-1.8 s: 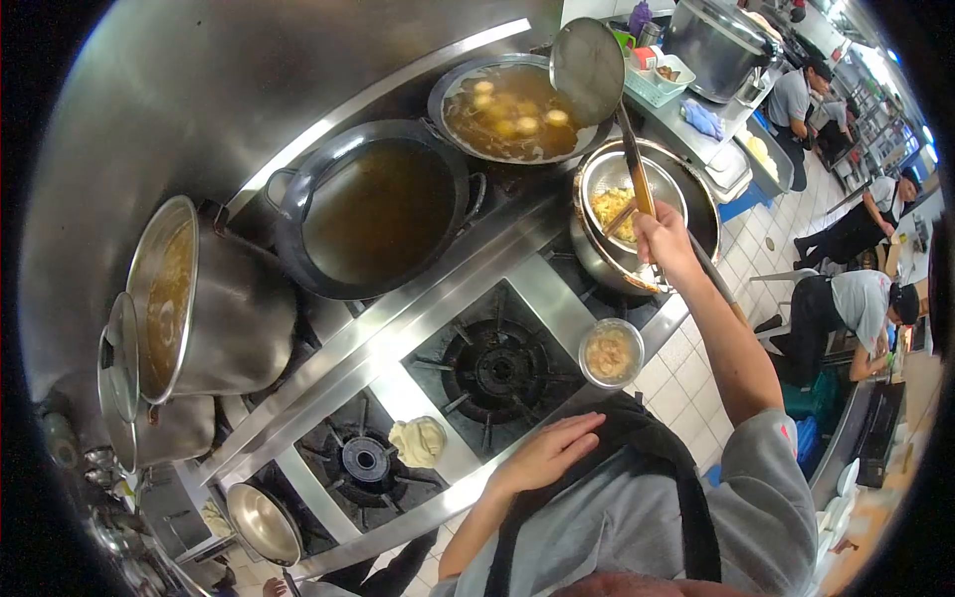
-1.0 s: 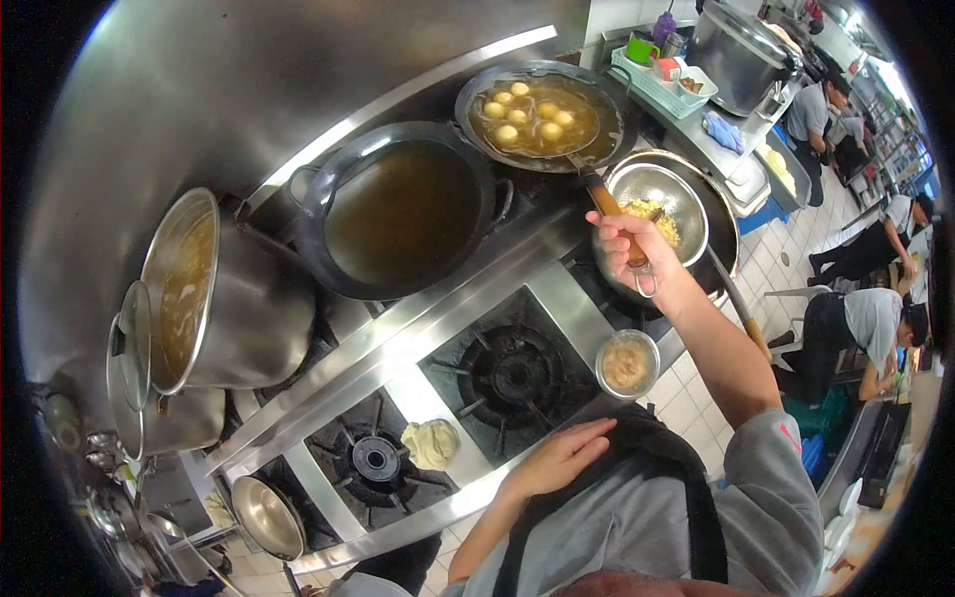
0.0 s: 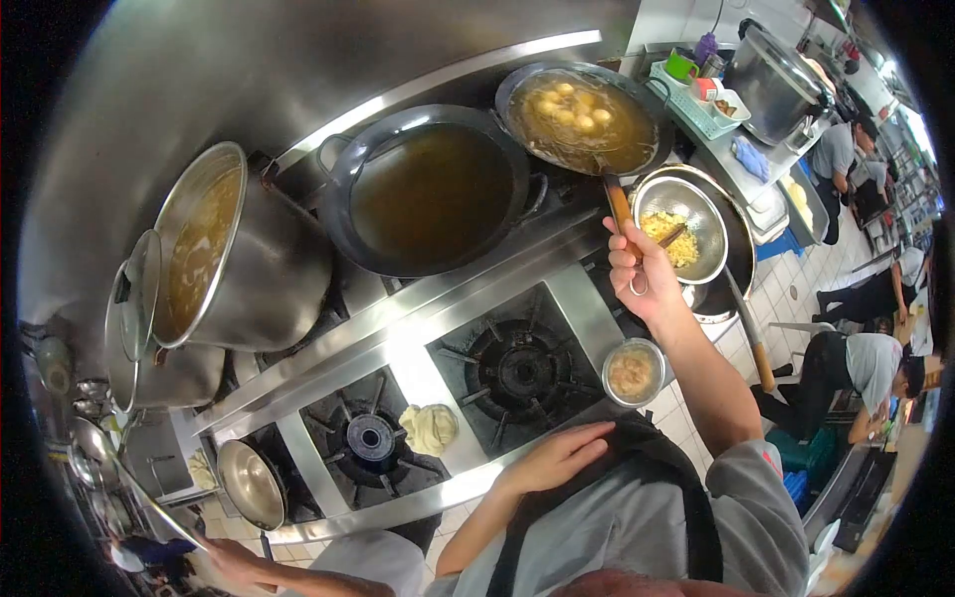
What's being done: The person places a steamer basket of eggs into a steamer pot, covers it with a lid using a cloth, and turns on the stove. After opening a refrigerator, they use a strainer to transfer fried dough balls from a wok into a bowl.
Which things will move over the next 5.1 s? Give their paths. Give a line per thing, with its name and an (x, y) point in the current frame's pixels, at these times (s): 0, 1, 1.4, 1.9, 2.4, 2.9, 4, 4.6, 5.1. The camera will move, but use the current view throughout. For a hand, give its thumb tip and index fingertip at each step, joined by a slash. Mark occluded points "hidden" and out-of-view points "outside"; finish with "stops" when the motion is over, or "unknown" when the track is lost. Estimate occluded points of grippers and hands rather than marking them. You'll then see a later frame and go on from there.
left hand: (601, 447)/(610, 424) (604, 444)/(611, 422) (604, 448)/(614, 428) (585, 461)/(592, 442) (568, 431)/(565, 415) (612, 401)/(608, 404) (580, 367)/(586, 374) (620, 248)/(633, 251) (668, 224)/(666, 225)
right hand: (630, 222)/(614, 223) (632, 237)/(613, 230) (637, 275)/(605, 272) (644, 372)/(630, 371) (669, 401)/(663, 406) (719, 392)/(711, 395) (727, 379)/(721, 382) (724, 368)/(719, 374) (724, 359)/(719, 365)

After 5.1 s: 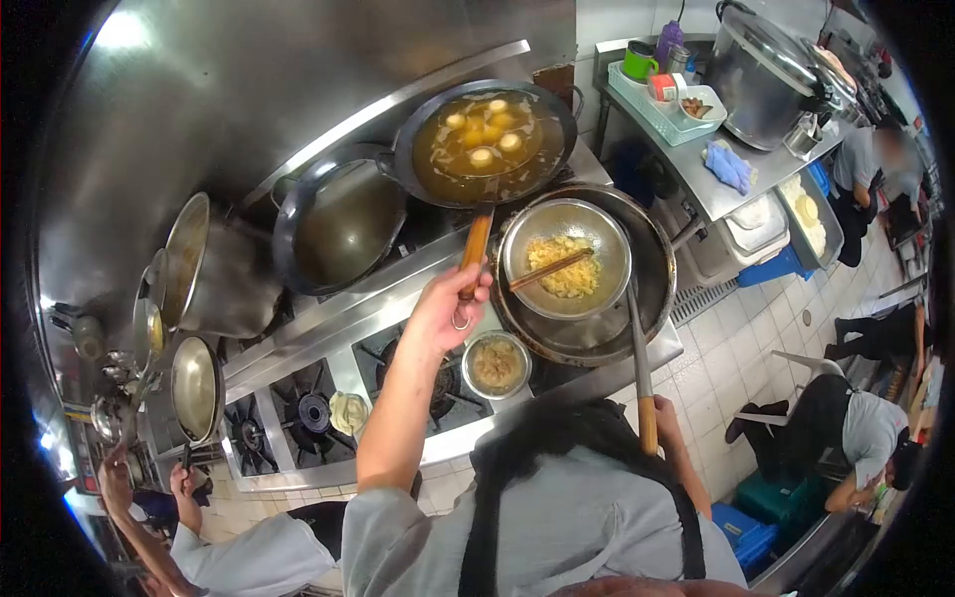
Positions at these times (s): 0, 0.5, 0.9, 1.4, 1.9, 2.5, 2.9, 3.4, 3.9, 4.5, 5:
mesh strainer with wooden handle: (489, 182) (485, 164) (483, 174) (470, 180) (434, 167) (405, 118) (389, 126) (382, 133) (376, 140) stops
batch of fried dough balls: (485, 131) (483, 123) (483, 131) (476, 135) (486, 144) (494, 151) stops
left hand: (472, 264)/(482, 262) (478, 268)/(483, 264) (469, 287)/(476, 279) (451, 291)/(453, 288) (407, 271)/(404, 273) (367, 264)/(354, 236) (348, 273)/(335, 244) (344, 276)/(330, 250) (343, 278)/(331, 253) (349, 304)/(347, 285) (353, 304)/(350, 283)
right hand: (642, 401)/(638, 406) (637, 401)/(635, 407) (638, 407)/(639, 410) (637, 402)/(641, 407) (636, 409)/(636, 410) (636, 406)/(638, 411) (637, 408)/(637, 411) (639, 407)/(638, 410) (638, 409)/(639, 410) (631, 390)/(643, 378) (624, 386)/(624, 375)

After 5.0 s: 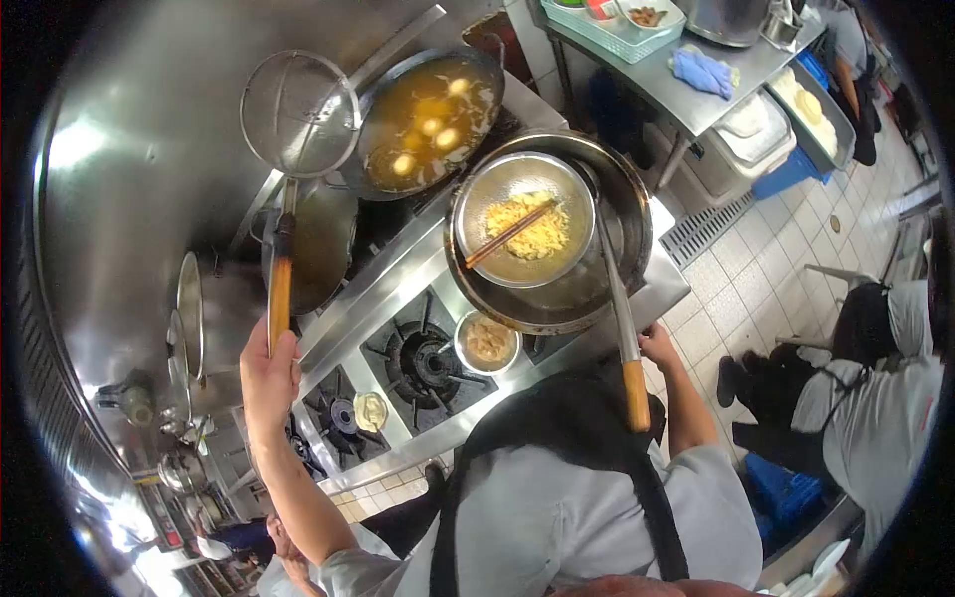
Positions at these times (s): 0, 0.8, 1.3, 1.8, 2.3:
mesh strainer with wooden handle: (293, 173) (315, 169) (346, 154) (322, 148) (397, 164)
left hand: (289, 332)/(287, 312) (296, 326)/(296, 307) (305, 305)/(310, 303) (332, 290)/(329, 282) (401, 355)/(396, 333)
right hand: (634, 337)/(634, 323) (635, 333)/(634, 325) (633, 342)/(648, 326) (650, 355)/(657, 349) (661, 352)/(666, 343)

